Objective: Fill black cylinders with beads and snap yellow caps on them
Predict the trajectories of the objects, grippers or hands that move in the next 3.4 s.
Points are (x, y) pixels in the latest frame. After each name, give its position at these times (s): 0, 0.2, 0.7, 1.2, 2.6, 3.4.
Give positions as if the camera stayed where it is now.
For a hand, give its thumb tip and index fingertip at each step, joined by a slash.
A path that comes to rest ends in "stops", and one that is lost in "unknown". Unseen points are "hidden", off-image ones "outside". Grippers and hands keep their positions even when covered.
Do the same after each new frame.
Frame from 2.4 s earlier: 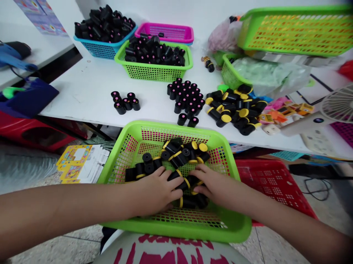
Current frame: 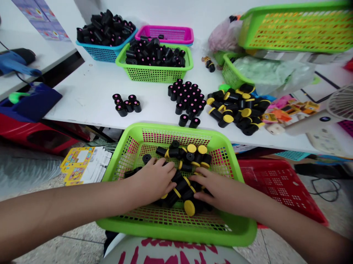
left hand: (176, 184)/(175, 173) (177, 185)/(175, 174) (174, 165)/(176, 161) (174, 160)/(169, 160) (174, 159)/(168, 154) (191, 151)/(187, 151)
right hand: (195, 193)/(188, 180) (195, 195)/(187, 178) (194, 194)/(185, 177) (194, 194)/(186, 176) (188, 182)/(182, 162) (190, 185)/(181, 162)

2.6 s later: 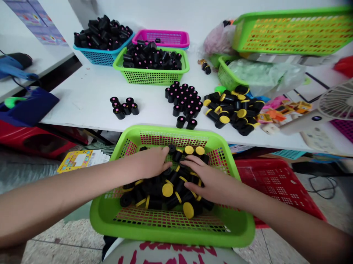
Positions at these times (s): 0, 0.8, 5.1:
left hand: (172, 161)/(166, 156) (189, 152)/(185, 152) (106, 160)/(97, 137)
right hand: (187, 183)/(180, 163) (188, 186)/(179, 164) (261, 144)/(241, 137)

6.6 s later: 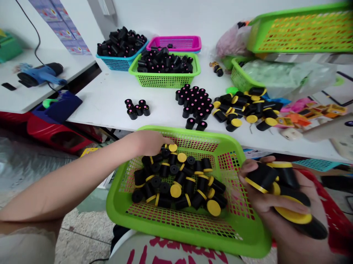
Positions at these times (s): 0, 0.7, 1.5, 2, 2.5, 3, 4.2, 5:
bunch of black cylinders with yellow caps: (282, 194) (283, 194) (290, 202) (285, 200) (285, 200) (288, 200) (279, 198) (281, 198)
left hand: (156, 147)/(173, 141) (191, 151)/(200, 150) unknown
right hand: (292, 175)/(273, 156) (294, 174)/(276, 160) (307, 182)/(286, 166) (300, 179)/(280, 164) (296, 179)/(282, 165) (304, 180)/(284, 166) (302, 180)/(286, 171) (294, 179)/(285, 169)

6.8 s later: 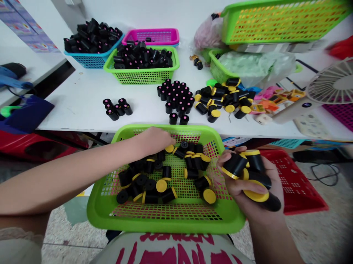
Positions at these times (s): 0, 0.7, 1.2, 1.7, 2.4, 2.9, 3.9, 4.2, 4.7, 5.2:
black cylinder with yellow cap: (162, 186) (162, 186) (162, 186) (162, 186) (162, 186) (162, 186) (180, 186) (186, 189) (199, 194) (199, 194)
black cylinder with yellow cap: (169, 195) (169, 195) (169, 195) (169, 195) (169, 195) (169, 195) hidden hidden (169, 185) (182, 188)
black cylinder with yellow cap: (167, 173) (167, 173) (167, 173) (166, 173) (175, 169) (180, 166) (180, 166) hidden hidden hidden
left hand: (162, 141)/(168, 146) (166, 149)/(171, 147) (168, 176)/(174, 152) (172, 174)/(175, 150) (179, 178)/(174, 147) (180, 163)/(177, 151) (184, 202)/(187, 202) (175, 187)/(186, 185) (155, 185)/(166, 178) (176, 188)/(181, 176)

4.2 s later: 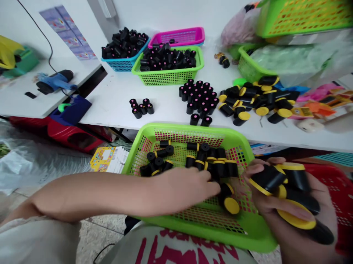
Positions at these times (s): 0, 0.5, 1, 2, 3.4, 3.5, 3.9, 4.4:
black cylinder with yellow cap: (206, 193) (221, 200) stops
black cylinder with yellow cap: hidden (187, 186) (201, 192) (201, 200) (188, 198) stops
left hand: (194, 189)/(207, 190) (173, 184)/(184, 179) (195, 191)/(201, 180) (168, 197)/(173, 202) (180, 192)/(186, 183) (174, 178)/(182, 174) (150, 178)/(152, 173) (146, 193)/(150, 174)

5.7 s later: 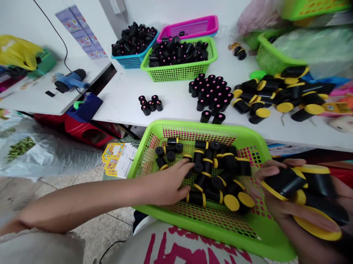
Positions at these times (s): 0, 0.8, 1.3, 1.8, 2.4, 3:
bunch of black cylinders with yellow caps: hidden (303, 198) (304, 199) (304, 199) (341, 197) (204, 155)
left hand: (189, 187)/(193, 163) (172, 168)/(173, 150) (180, 171)/(184, 159) (179, 174)/(176, 159) (183, 157)/(187, 146) (180, 178)/(176, 149)

